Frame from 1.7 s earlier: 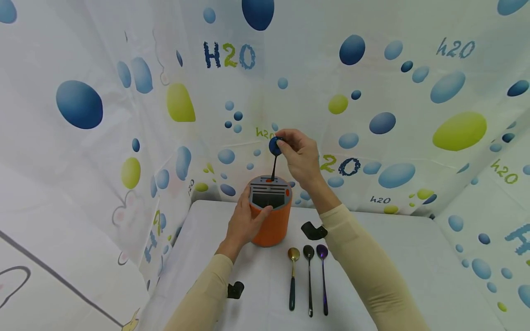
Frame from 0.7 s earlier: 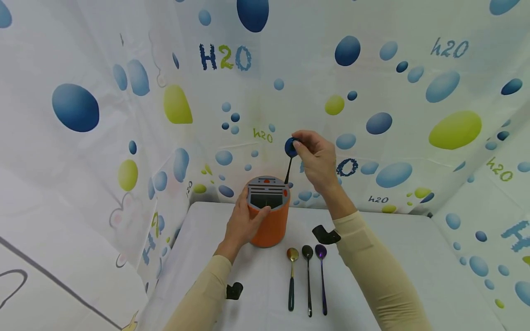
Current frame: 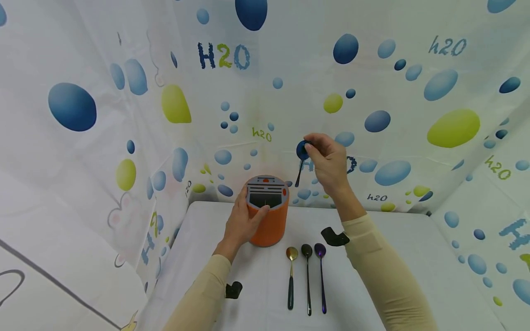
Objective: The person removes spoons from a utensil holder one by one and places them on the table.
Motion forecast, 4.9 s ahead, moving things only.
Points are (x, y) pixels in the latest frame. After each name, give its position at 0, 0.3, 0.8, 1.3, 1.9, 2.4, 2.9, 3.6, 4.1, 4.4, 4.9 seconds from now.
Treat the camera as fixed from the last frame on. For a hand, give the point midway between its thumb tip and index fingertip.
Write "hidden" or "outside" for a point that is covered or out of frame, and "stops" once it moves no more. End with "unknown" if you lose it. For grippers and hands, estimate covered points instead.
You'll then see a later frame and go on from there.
blue metal spoon: (301, 163) (306, 170) (315, 182) (320, 189) (328, 203) (335, 218) (337, 233) (337, 249) (337, 257) (338, 262) (339, 267)
right hand: (299, 142) (304, 150) (313, 162) (317, 170) (325, 181) (334, 192) (334, 204) (332, 216) (331, 222) (332, 227) (331, 232)

